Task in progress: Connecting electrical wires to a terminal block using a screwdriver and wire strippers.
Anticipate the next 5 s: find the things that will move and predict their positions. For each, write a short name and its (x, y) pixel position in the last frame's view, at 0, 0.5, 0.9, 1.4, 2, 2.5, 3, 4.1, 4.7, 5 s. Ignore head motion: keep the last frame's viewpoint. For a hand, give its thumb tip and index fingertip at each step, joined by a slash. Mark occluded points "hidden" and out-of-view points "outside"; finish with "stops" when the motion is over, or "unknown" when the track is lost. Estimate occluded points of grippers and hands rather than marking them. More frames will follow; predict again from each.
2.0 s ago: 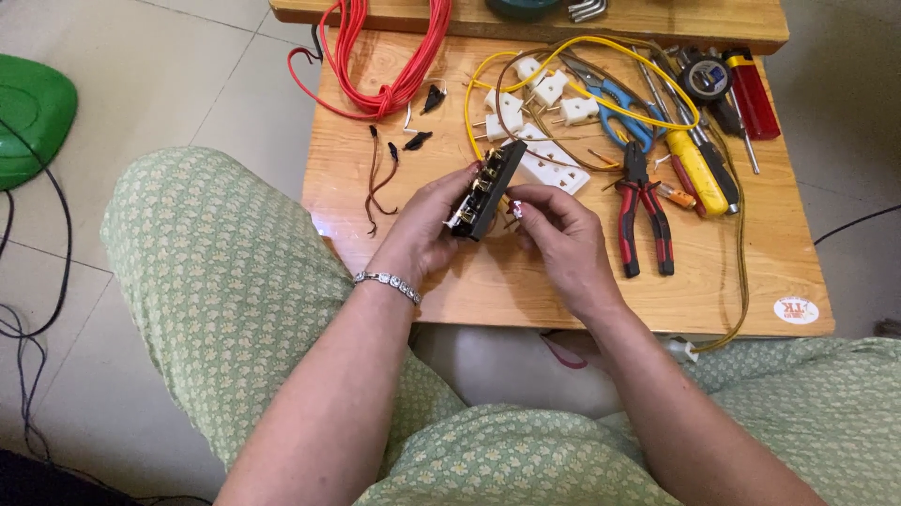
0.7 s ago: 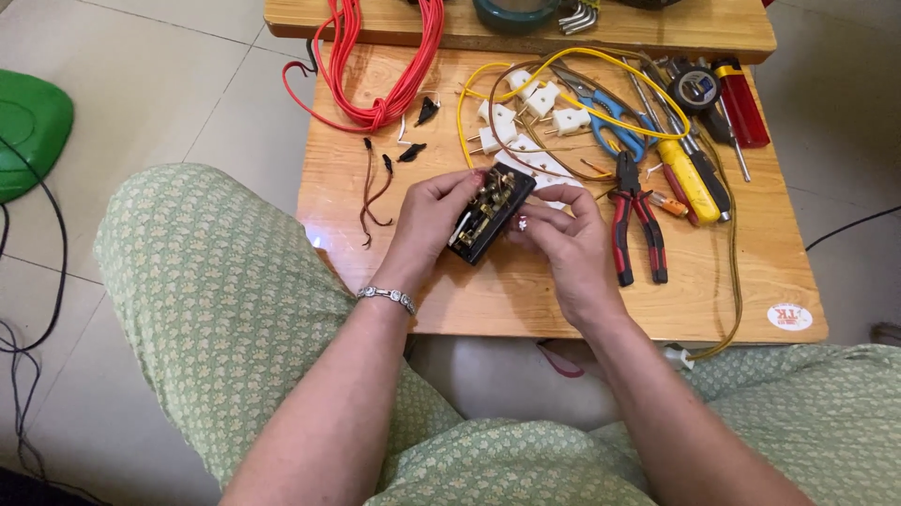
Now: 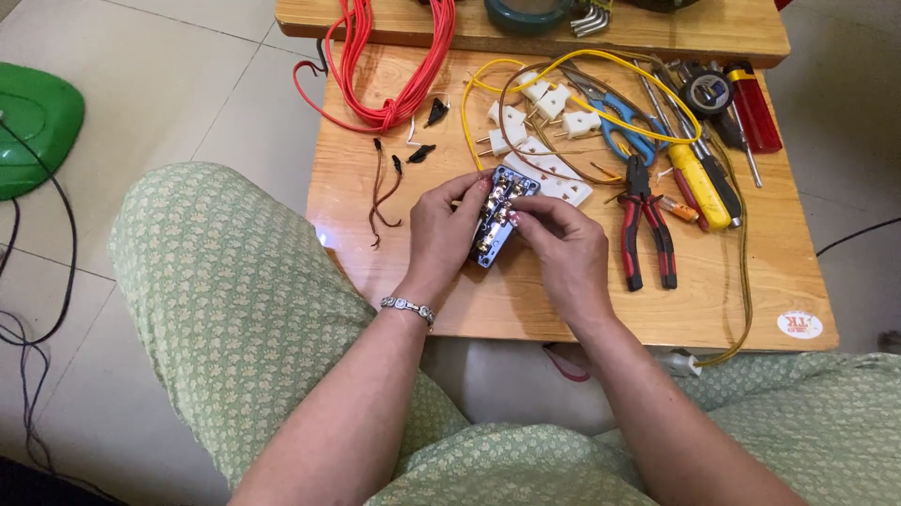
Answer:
left hand: (488, 187)/(491, 173) (489, 191)/(493, 177) (490, 193)/(493, 183) (516, 209)/(514, 188) (503, 194)/(499, 181) (509, 197)/(505, 187) (502, 193)/(500, 177) (495, 193)/(504, 173) (483, 191)/(503, 160) (487, 187)/(504, 159)
right hand: (512, 221)/(514, 203) (513, 210)/(519, 203) (527, 198)/(526, 190) (556, 191)/(562, 179) (576, 195)/(588, 179) (524, 194)/(525, 169) (525, 193)/(521, 163) (534, 184)/(531, 178) (536, 193)/(534, 193) (533, 194)/(531, 194)

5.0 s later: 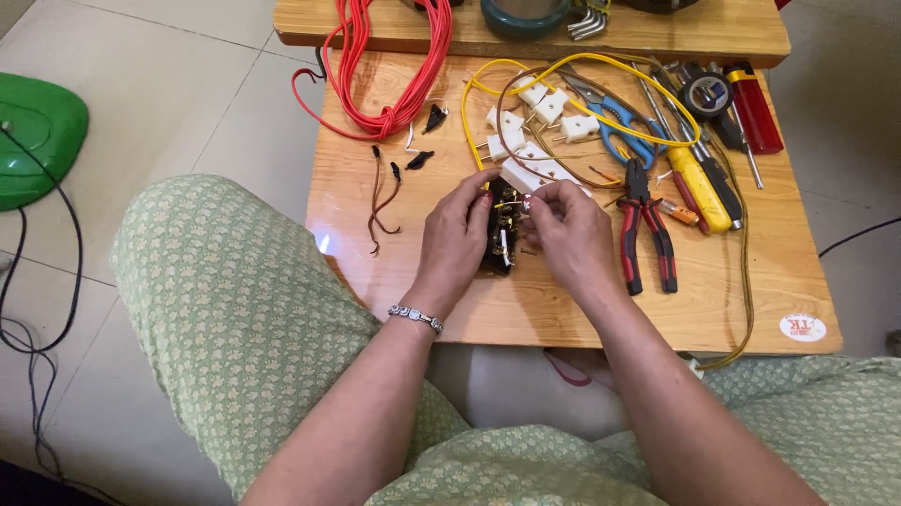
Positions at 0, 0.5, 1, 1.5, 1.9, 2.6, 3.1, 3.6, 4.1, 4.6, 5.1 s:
left hand: (486, 199)/(502, 170) (500, 208)/(500, 188) (497, 211)/(500, 198) (494, 209)/(497, 196) (493, 210)/(494, 195) (485, 209)/(485, 184) (478, 213)/(490, 183) (489, 207)/(489, 178) (500, 209)/(499, 183) stops
right hand: (532, 205)/(530, 205) (535, 208)/(535, 209) (529, 211)/(531, 214) (521, 220)/(519, 213) (519, 215)/(516, 209) (531, 204)/(527, 200) (527, 208)/(523, 198) (526, 197)/(527, 191) (530, 195)/(528, 194) (528, 204)/(526, 202) (532, 204)/(529, 200)

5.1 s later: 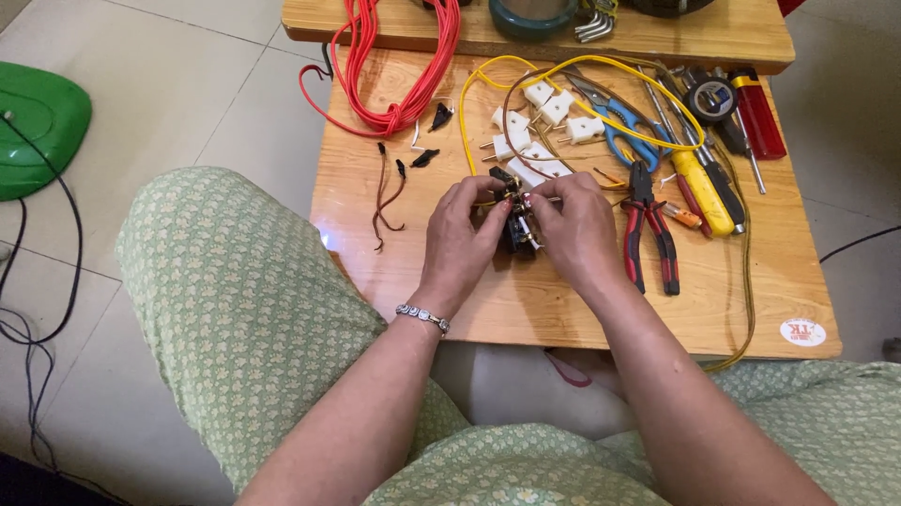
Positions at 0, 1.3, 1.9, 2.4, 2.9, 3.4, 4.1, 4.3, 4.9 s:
black socket terminal block: (517, 215) (521, 218) (525, 226) (527, 228) stops
left hand: (510, 205)/(502, 185) (522, 219)/(494, 171) (524, 226)/(504, 182) (521, 228)/(503, 184) (518, 227)/(504, 184) (515, 224)/(509, 182) (509, 226)/(515, 202) (512, 227)/(519, 208) (511, 223)/(517, 212)
right hand: (536, 203)/(533, 200) (522, 199)/(524, 193) (535, 200)/(536, 194) (537, 203)/(539, 201) (540, 208)/(543, 206) (542, 210)/(545, 215) (534, 221)/(537, 220) (543, 219)/(546, 214) (557, 236)/(532, 223)

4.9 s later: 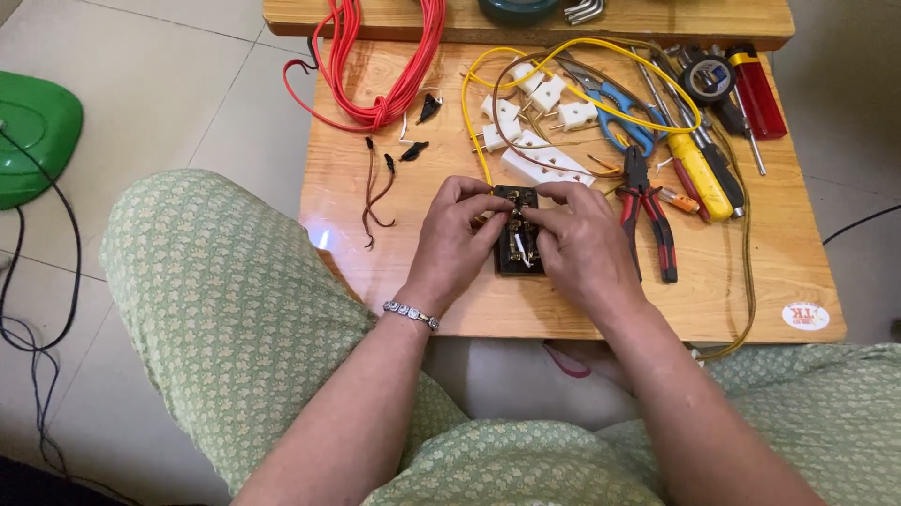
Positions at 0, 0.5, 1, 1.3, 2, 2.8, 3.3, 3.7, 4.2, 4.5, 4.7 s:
black socket terminal block: (518, 229) (516, 229) (518, 229) (517, 227) (511, 227) (520, 187) (505, 185) (498, 187) (497, 190) (489, 191) (488, 191)
left hand: (503, 219)/(509, 208) (500, 218)/(506, 207) (499, 219)/(505, 206) (497, 216)/(506, 202) (475, 204)/(493, 191) (499, 192)/(506, 210) (487, 177)/(495, 173) (474, 176)/(490, 190) (479, 179)/(491, 181) (468, 177)/(481, 179) (469, 178)/(481, 182)
right hand: (549, 231)/(524, 218) (543, 228)/(519, 218) (552, 219)/(525, 215) (579, 206)/(560, 189) (493, 264)/(547, 228) (489, 226)/(527, 217) (476, 229)/(519, 203) (469, 229)/(512, 205) (469, 231)/(516, 204) (474, 238)/(517, 195) (477, 239)/(517, 193)

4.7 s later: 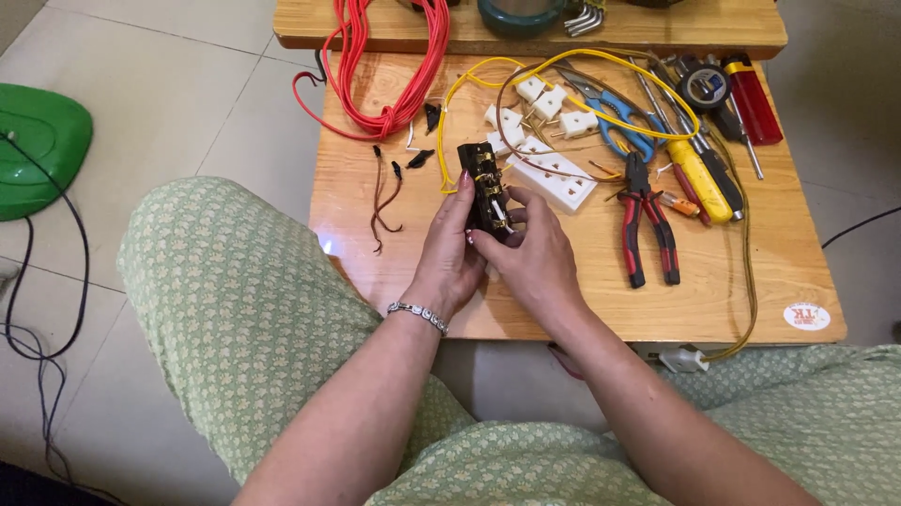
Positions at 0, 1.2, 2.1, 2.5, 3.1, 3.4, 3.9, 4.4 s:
black socket terminal block: (486, 190) (480, 180) (469, 180) (471, 182) (484, 186) (483, 185) stops
small orange screwdriver: (670, 201) (670, 201) (670, 201) (670, 201) (656, 197) (655, 195) (665, 190) (668, 158)
left hand: (466, 177)/(479, 181) (461, 167)/(477, 178) (439, 164)/(465, 165) (447, 162)/(472, 164) (468, 170)/(490, 169) (467, 170)/(487, 168) (462, 168)/(485, 165) (460, 167)/(487, 165)
right hand: (475, 238)/(514, 192) (474, 220)/(494, 175) (575, 203)/(583, 187) (671, 208)/(668, 174) (671, 201)/(670, 193) (667, 206)/(673, 207) (675, 208)/(690, 206) (663, 170)/(667, 161)

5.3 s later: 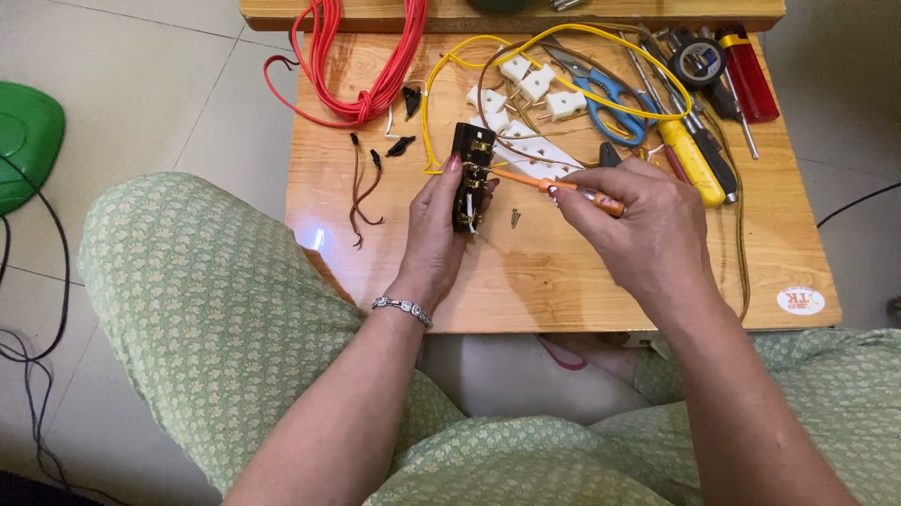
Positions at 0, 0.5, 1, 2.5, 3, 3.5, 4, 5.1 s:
small orange screwdriver: (553, 186) (552, 188) (557, 187) (538, 208) (546, 206) (542, 207) (533, 203) (532, 200)
left hand: (453, 166)/(477, 163) (453, 162)/(470, 165) (463, 165)/(479, 172) (463, 162)/(472, 200) (463, 170)/(480, 182) (465, 166)/(477, 191) (462, 171)/(473, 196) (462, 168)/(477, 182)
right hand: (563, 195)/(572, 183) (565, 194)/(567, 189) (568, 214)/(576, 182) (546, 222)/(541, 218) (545, 227)/(551, 205) (536, 230)/(545, 205) (549, 214)/(541, 221) (555, 211)/(546, 216)

